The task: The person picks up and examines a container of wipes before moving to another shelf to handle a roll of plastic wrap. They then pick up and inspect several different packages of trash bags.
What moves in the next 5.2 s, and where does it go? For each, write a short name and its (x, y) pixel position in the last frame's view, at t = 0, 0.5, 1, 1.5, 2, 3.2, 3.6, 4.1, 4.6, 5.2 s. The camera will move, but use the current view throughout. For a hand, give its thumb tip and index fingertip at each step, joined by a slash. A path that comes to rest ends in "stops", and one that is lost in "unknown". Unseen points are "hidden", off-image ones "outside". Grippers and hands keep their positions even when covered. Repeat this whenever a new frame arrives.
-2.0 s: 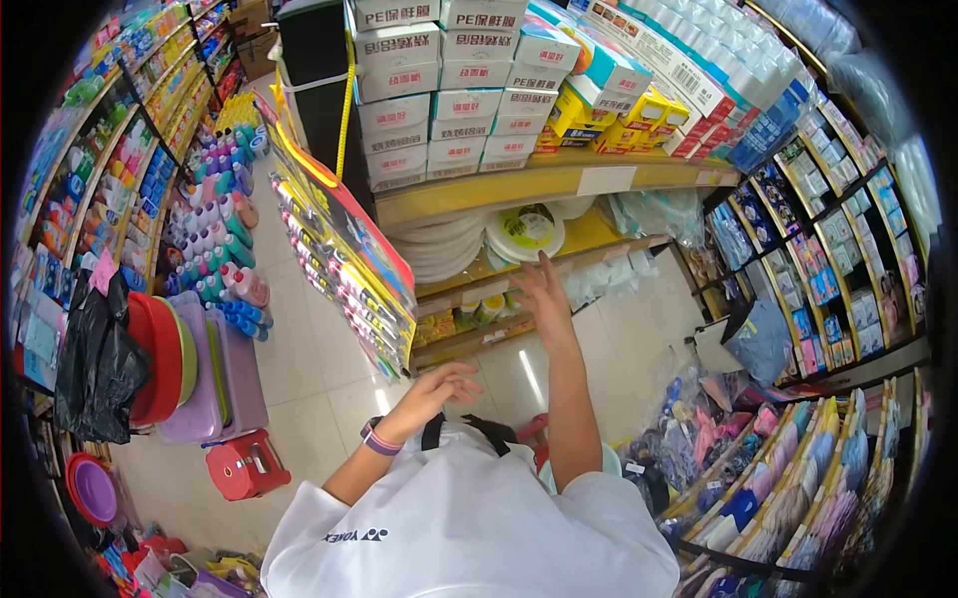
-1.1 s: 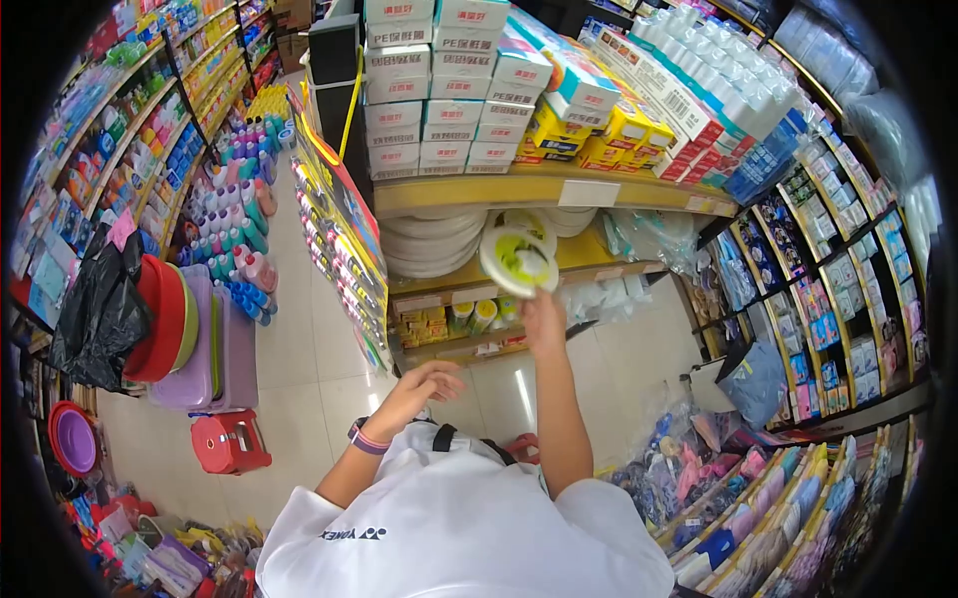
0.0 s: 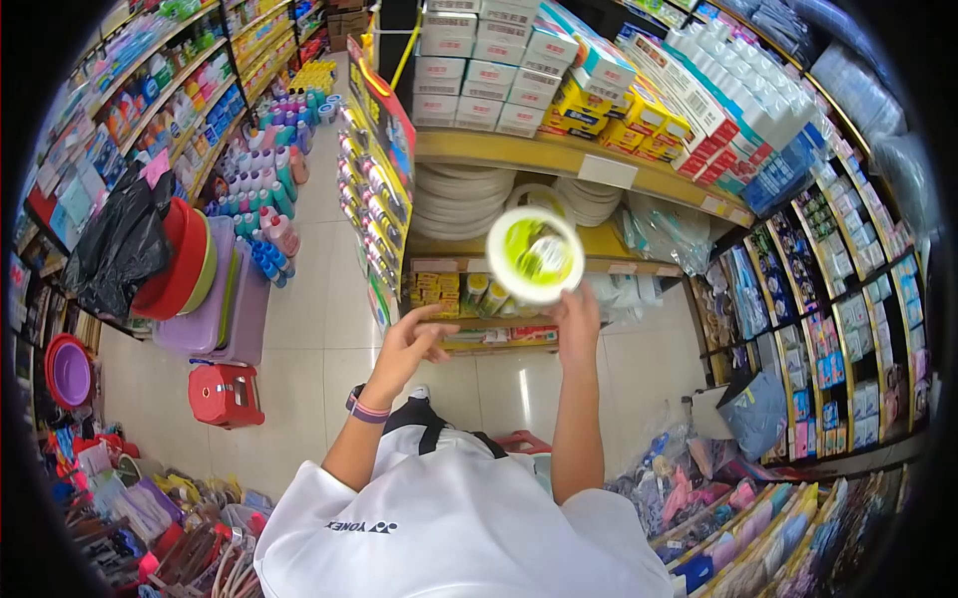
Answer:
pack of white paper plates with green label: (534, 254) (542, 210) (537, 295) (505, 388) (560, 219) (491, 382) (486, 386) (476, 408) (478, 416) (503, 414)
left hand: (435, 329)/(440, 307) (414, 363)/(426, 351) (447, 359)/(464, 359) (479, 381)/(480, 356) (446, 362)/(459, 353) (451, 361)/(463, 366) (441, 366)/(451, 374) (431, 400)/(433, 416) (434, 410)/(439, 426) (460, 406)/(473, 418)
right hand: (563, 294)/(571, 276) (554, 240)/(553, 239) (562, 332)/(559, 318) (537, 408)/(531, 400) (588, 249)/(580, 247) (533, 388)/(523, 387) (533, 395)/(527, 387) (523, 409)/(513, 421) (525, 416)/(518, 428) (544, 420)/(535, 426)

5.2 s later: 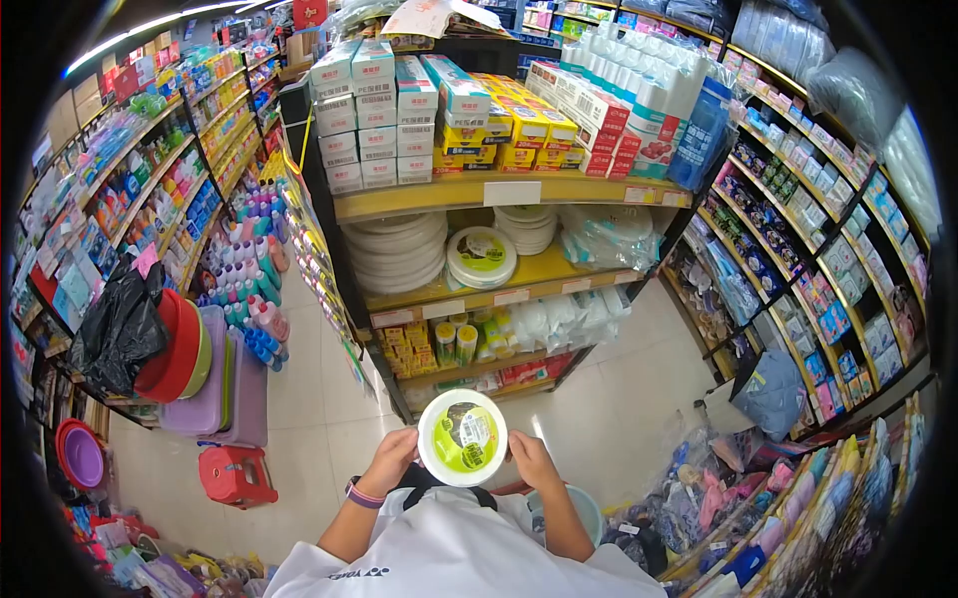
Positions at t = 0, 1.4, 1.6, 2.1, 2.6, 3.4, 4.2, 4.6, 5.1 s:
pack of white paper plates with green label: (463, 437) (443, 418) (446, 416) (451, 400) (458, 388) (440, 380) (431, 396) stops
left hand: (416, 430)/(432, 443) (394, 413)/(400, 425) (397, 409)/(406, 421) (402, 393)/(411, 406) (411, 378)/(421, 393) (395, 363)/(405, 378) (383, 378)/(391, 395) stops
right hand: (511, 439)/(505, 448) (493, 424)/(489, 435) (496, 422)/(493, 434) (499, 407)/(495, 418) (506, 395)/(502, 409) (490, 393)/(484, 406) (477, 410)/(471, 421) stops

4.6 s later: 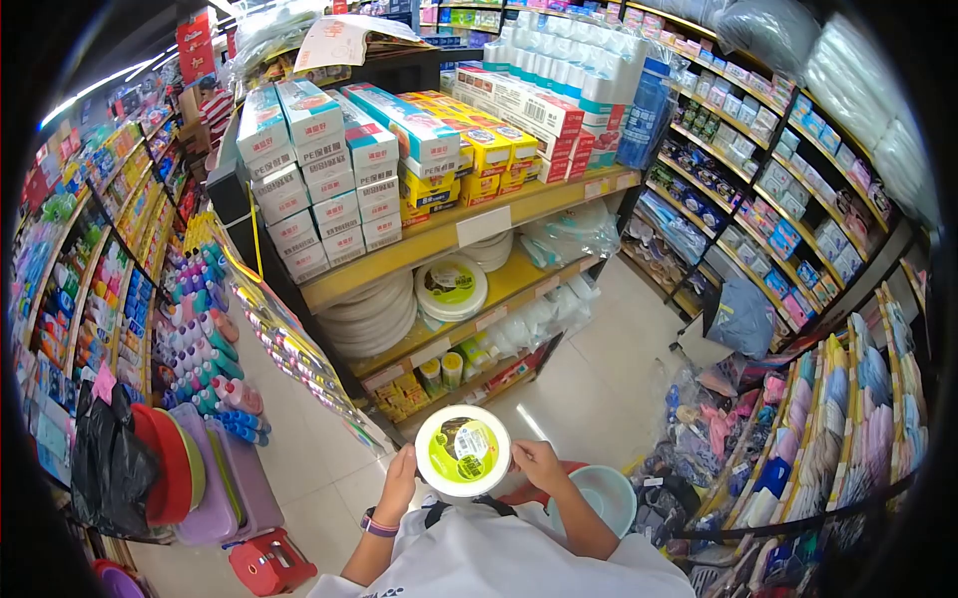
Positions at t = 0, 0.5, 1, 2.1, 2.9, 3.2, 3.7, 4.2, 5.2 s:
pack of white paper plates with green label: (463, 450) (461, 448) (481, 360) (468, 289) (460, 288) stops
left hand: (410, 450)/(426, 458) (411, 444)/(423, 454) (433, 372)/(443, 380) (437, 298)/(435, 310) (453, 310)/(444, 322) (458, 307)/(453, 314) (472, 313)/(461, 288) stops
right hand: (511, 448)/(507, 457) (510, 447)/(505, 455) (521, 346)/(520, 353) (491, 267)/(489, 264) (490, 269)/(488, 271) (482, 276)/(484, 267) (482, 265)/(487, 276) (487, 265)/(492, 272) (488, 270)/(494, 274)

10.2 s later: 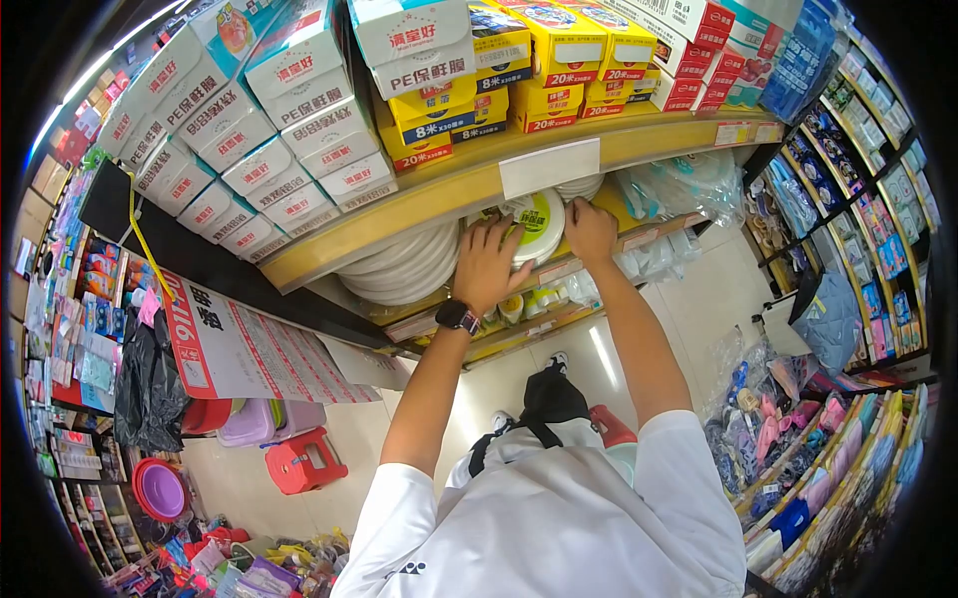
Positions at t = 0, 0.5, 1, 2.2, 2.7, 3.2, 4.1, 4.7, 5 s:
pack of white paper plates with green label: (525, 224) (527, 226) (526, 225) (526, 226) (529, 245) (528, 251) (529, 243) stops

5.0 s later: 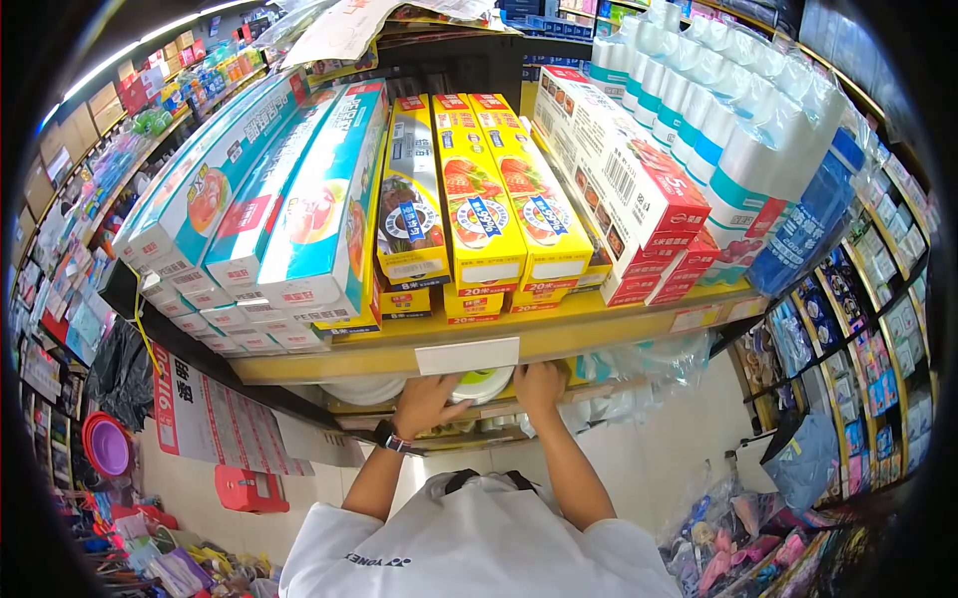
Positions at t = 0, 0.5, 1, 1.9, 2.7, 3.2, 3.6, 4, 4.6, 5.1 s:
pack of white paper plates with green label: (479, 380) (477, 381) (475, 379) (498, 403) (471, 442) (451, 499) (442, 534) (443, 524) (459, 370) (459, 370)
left hand: (468, 404)/(463, 368) (469, 404)/(463, 370) (457, 407)/(454, 397) (444, 427)/(450, 437) (421, 461)/(429, 431) (394, 504)/(410, 491) (394, 532)/(404, 518) (367, 533)/(385, 527) (335, 539)/(352, 534) (349, 542)/(366, 536)
right hand: (519, 357)/(528, 360) (519, 364)/(527, 356) (523, 355)/(530, 356) (542, 417)/(539, 421) (543, 459)/(518, 442) (490, 528)/(489, 491) (479, 557)/(478, 530) (479, 549)/(476, 527) (459, 445)/(483, 416) (483, 466)/(490, 443)

